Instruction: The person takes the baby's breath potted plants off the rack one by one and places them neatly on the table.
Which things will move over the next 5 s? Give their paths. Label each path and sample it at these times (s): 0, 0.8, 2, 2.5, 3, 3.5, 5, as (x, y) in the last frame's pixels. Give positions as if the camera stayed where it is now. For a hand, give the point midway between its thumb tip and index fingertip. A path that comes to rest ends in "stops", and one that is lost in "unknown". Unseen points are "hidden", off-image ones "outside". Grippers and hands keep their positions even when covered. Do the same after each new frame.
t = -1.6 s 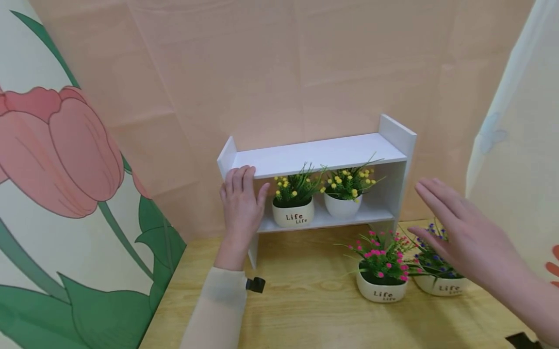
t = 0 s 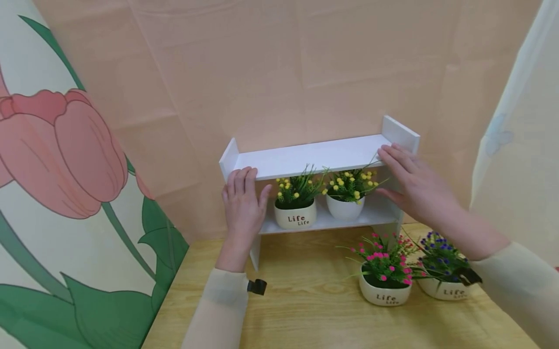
left hand: (273, 177) (271, 180) (285, 207) (290, 204) (293, 202) stops

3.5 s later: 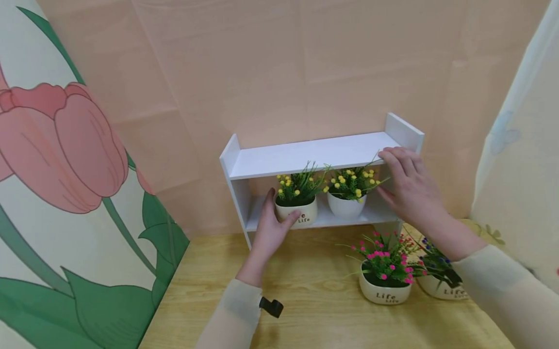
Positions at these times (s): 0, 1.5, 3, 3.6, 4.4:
yellow flowers in oval "Life" pot: (297, 203) (297, 203) (292, 230) (301, 253) (316, 270)
left hand: (296, 199) (298, 200) (292, 227) (303, 251) (318, 267)

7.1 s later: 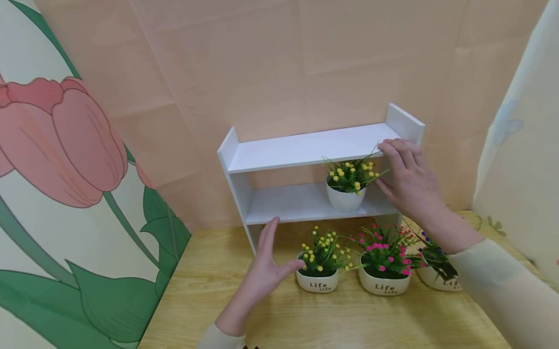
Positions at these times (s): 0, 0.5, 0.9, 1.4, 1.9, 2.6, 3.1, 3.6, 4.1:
left hand: (301, 238) (302, 221) (313, 209) (322, 198) (332, 189) (346, 182) (351, 183) stops

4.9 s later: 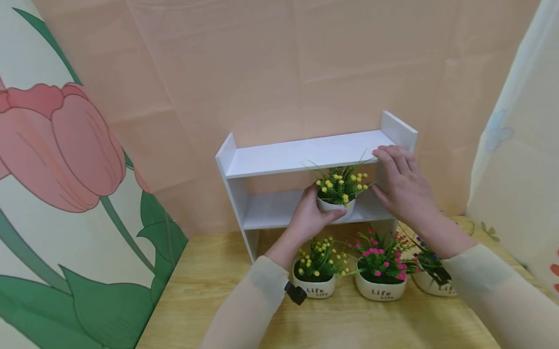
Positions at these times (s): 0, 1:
yellow flowers in round white pot: (337, 198) (323, 212)
left hand: (345, 193) (330, 208)

